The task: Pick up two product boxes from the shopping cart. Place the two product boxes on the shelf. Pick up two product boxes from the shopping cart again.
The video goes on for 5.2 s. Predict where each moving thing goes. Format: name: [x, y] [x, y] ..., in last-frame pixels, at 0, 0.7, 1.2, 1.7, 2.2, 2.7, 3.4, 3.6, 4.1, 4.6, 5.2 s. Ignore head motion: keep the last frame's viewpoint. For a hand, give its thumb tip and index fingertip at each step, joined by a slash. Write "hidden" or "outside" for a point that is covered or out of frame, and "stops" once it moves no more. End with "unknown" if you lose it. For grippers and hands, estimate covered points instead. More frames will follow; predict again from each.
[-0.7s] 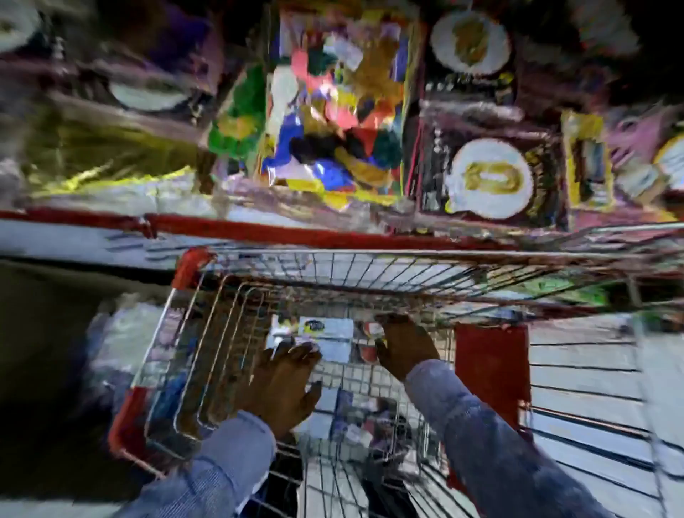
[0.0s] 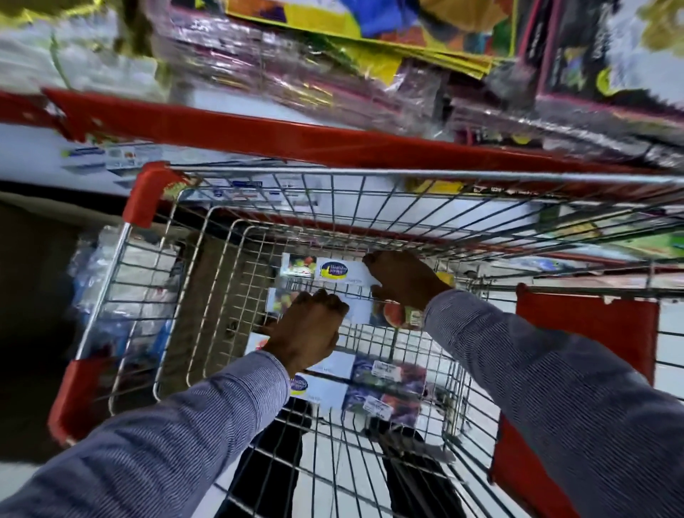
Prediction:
white cling wrap box with fruit print: [363, 274] [393, 252] hidden hidden hidden hidden hidden hidden hidden hidden hidden
white cling wrap box with fruit print: [347, 310] [350, 346] hidden hidden hidden hidden hidden hidden hidden hidden hidden
white and purple food wrap box: [337, 363] [337, 363] [337, 363] [337, 363] [337, 363] [337, 363] [337, 363] [337, 363] [337, 363] [337, 363] [357, 325]
left hand: [330, 328]/[338, 310] [320, 381]/[340, 321] unknown
right hand: [371, 286]/[368, 257] [413, 284]/[429, 243] unknown

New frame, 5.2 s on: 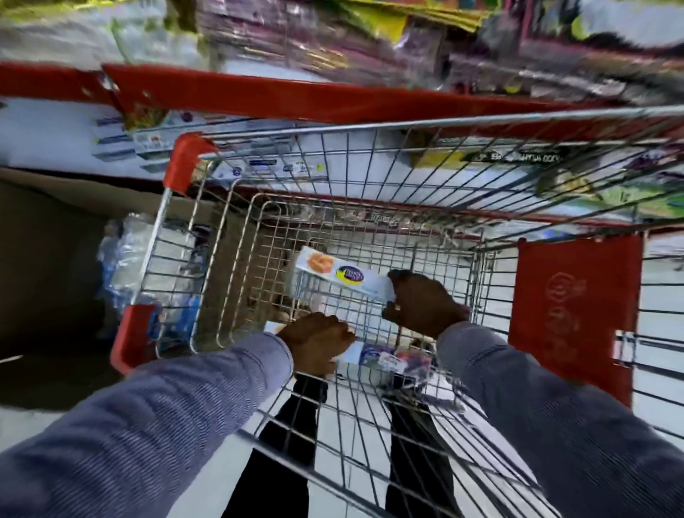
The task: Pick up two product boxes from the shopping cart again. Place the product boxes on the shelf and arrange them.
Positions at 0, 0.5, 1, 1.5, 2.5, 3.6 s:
white and purple food wrap box: [369, 284] [399, 219] hidden hidden hidden hidden
white and purple food wrap box: [351, 352] [358, 325] hidden hidden hidden hidden
left hand: [333, 358]/[341, 336] [338, 333]/[352, 293] unknown
right hand: [385, 304]/[390, 274] [413, 253]/[419, 215] unknown

